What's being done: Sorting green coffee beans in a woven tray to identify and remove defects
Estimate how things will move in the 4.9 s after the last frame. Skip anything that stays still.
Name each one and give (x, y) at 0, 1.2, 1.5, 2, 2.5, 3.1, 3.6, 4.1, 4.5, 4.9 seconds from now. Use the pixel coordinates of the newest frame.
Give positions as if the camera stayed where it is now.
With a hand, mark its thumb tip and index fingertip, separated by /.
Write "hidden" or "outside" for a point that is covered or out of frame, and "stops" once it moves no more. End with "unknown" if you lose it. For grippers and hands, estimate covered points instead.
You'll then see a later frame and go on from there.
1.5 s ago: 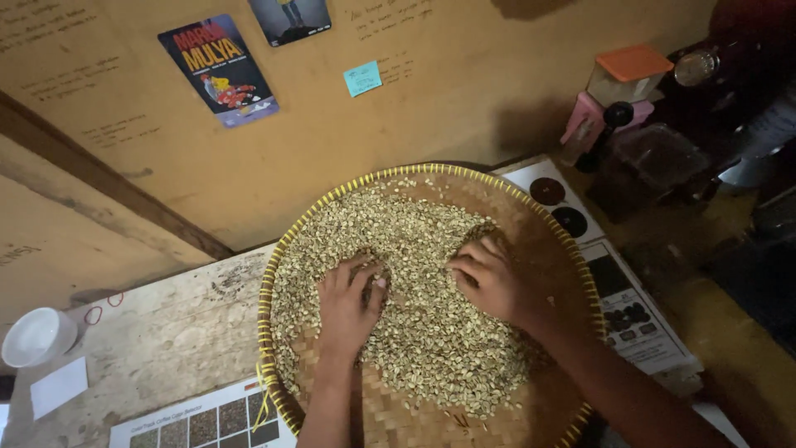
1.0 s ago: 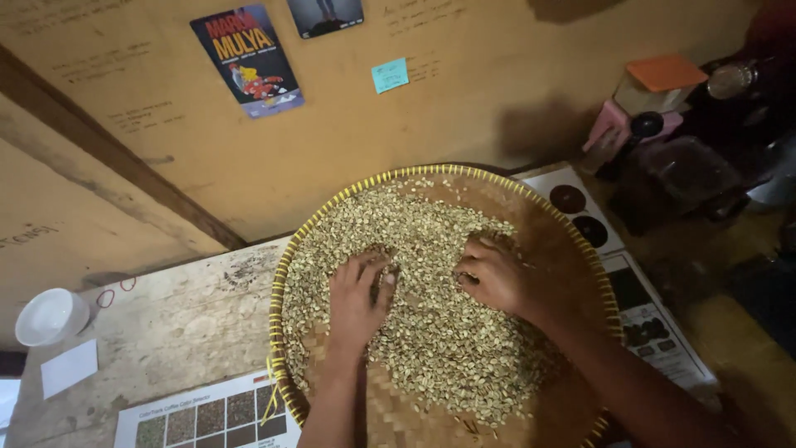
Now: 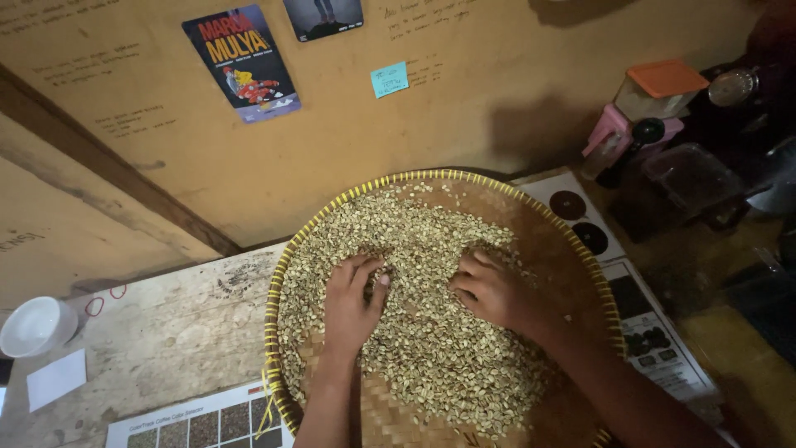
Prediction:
left hand: (386, 278)/(383, 263) (383, 275)/(382, 261) (381, 278)/(380, 259) (376, 278)/(373, 261) (376, 281)/(373, 263) (374, 279)/(372, 263) (376, 278)/(368, 260) stops
right hand: (459, 291)/(460, 290) (468, 289)/(468, 278) (480, 281)/(479, 283) (756, 236)/(779, 229) (653, 264)/(647, 252) (485, 323)/(473, 300) (440, 282)/(444, 243) (441, 304)/(435, 295) (423, 311)/(418, 295) (431, 339)/(432, 336)

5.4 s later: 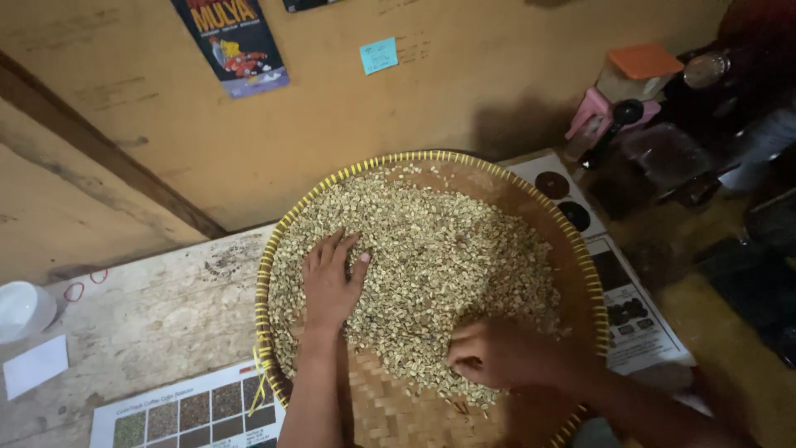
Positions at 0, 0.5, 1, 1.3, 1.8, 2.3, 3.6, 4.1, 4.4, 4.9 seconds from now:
right hand: (457, 365)/(451, 369) (456, 374)/(450, 375) (469, 352)/(468, 358) (476, 352)/(472, 353) (478, 354)/(472, 346) (472, 329)/(470, 331) (476, 343)/(475, 347) (440, 325)/(448, 328) (444, 323)/(458, 332) (444, 322)/(449, 327)

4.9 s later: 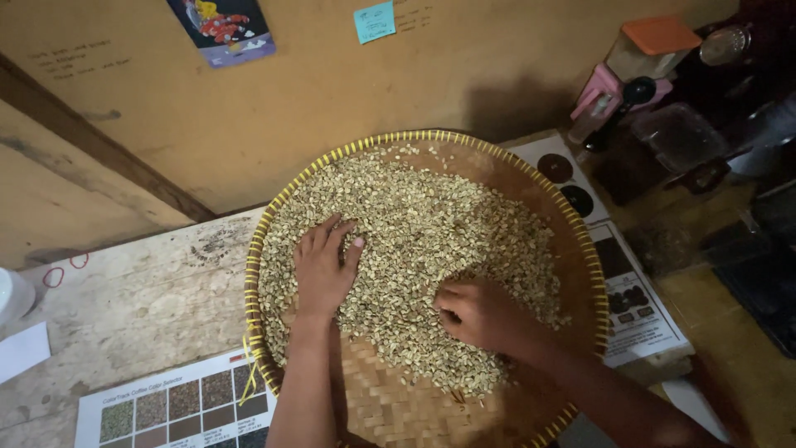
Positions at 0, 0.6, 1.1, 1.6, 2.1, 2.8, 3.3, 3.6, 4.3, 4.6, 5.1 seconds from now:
left hand: (361, 239)/(354, 226) (363, 241)/(356, 225) (362, 239)/(356, 225) (362, 239)/(356, 225) (359, 237)/(355, 223) (359, 246)/(354, 226) (353, 241)/(350, 220) (345, 236)/(344, 217) (328, 228)/(327, 215) (349, 241)/(336, 221) (388, 240)/(390, 220)
right hand: (442, 309)/(448, 315) (445, 313)/(443, 312) (443, 311)/(441, 312) (439, 308)/(442, 312) (472, 289)/(467, 290) (625, 254)/(626, 236) (474, 293)/(450, 280) (410, 429)/(376, 398) (371, 330)/(357, 299) (411, 270)/(401, 254) (426, 248)/(418, 225)

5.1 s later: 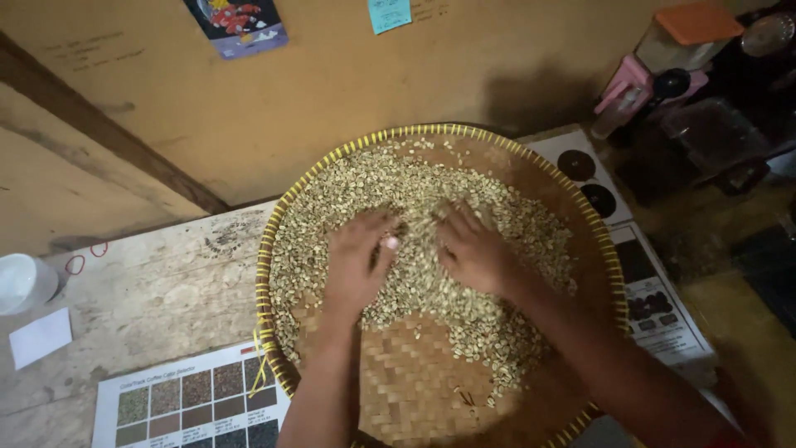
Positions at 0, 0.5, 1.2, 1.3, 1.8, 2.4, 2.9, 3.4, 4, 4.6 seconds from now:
left hand: (398, 237)/(401, 217) (407, 258)/(398, 232) (400, 243)/(382, 222) (411, 251)/(400, 227) (370, 227)/(368, 204) (431, 269)/(433, 263) (441, 278)/(443, 256) (400, 264)/(411, 248) (388, 255)/(403, 239) (381, 242)/(364, 217)
right hand: (437, 246)/(429, 222) (460, 214)/(464, 195) (435, 249)/(425, 241) (444, 236)/(438, 213) (423, 278)/(412, 265) (443, 417)/(420, 396) (459, 285)/(444, 275) (467, 282)/(473, 247) (445, 364)/(421, 320) (434, 364)/(423, 353)

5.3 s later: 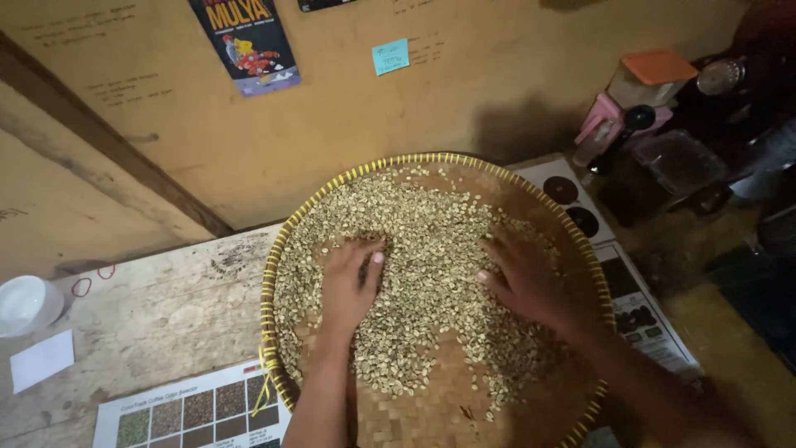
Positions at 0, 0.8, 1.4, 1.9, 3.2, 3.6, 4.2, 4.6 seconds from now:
left hand: (375, 253)/(382, 243) (360, 248)/(368, 237) (359, 250)/(362, 238) (363, 252)/(367, 238) (375, 269)/(384, 258) (372, 272)/(379, 258) stops
right hand: (479, 274)/(476, 240) (412, 242)/(417, 213) (437, 316)/(428, 301) (491, 302)/(494, 274) (430, 310)/(418, 299) (422, 301)/(423, 300) (408, 285)/(412, 289) (408, 291)/(406, 290)

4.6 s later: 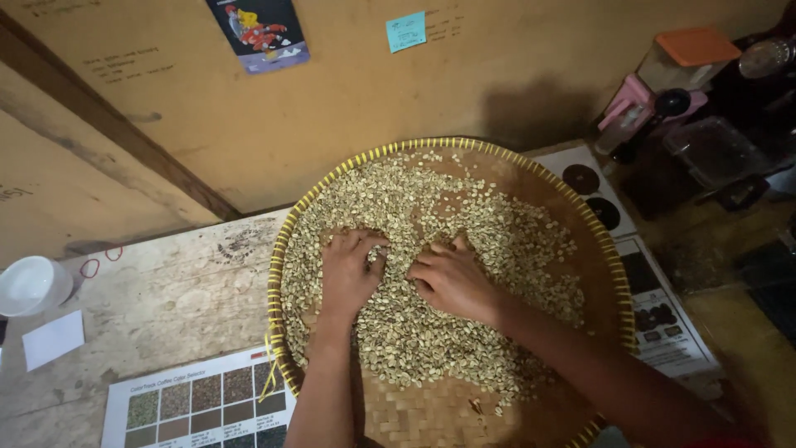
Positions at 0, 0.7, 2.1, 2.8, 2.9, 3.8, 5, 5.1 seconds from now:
left hand: (383, 256)/(387, 246) (383, 258)/(389, 246) (356, 246)/(374, 234) (363, 241)/(358, 232) (372, 243)/(367, 228) (404, 247)/(399, 236) (406, 254)/(393, 234) (418, 264)/(418, 238)
right hand: (419, 283)/(417, 282) (426, 253)/(425, 260) (454, 290)/(437, 281) (394, 261)/(390, 234) (424, 266)/(414, 237) (464, 219)/(462, 186) (489, 278)/(489, 239) (488, 280)/(490, 245)

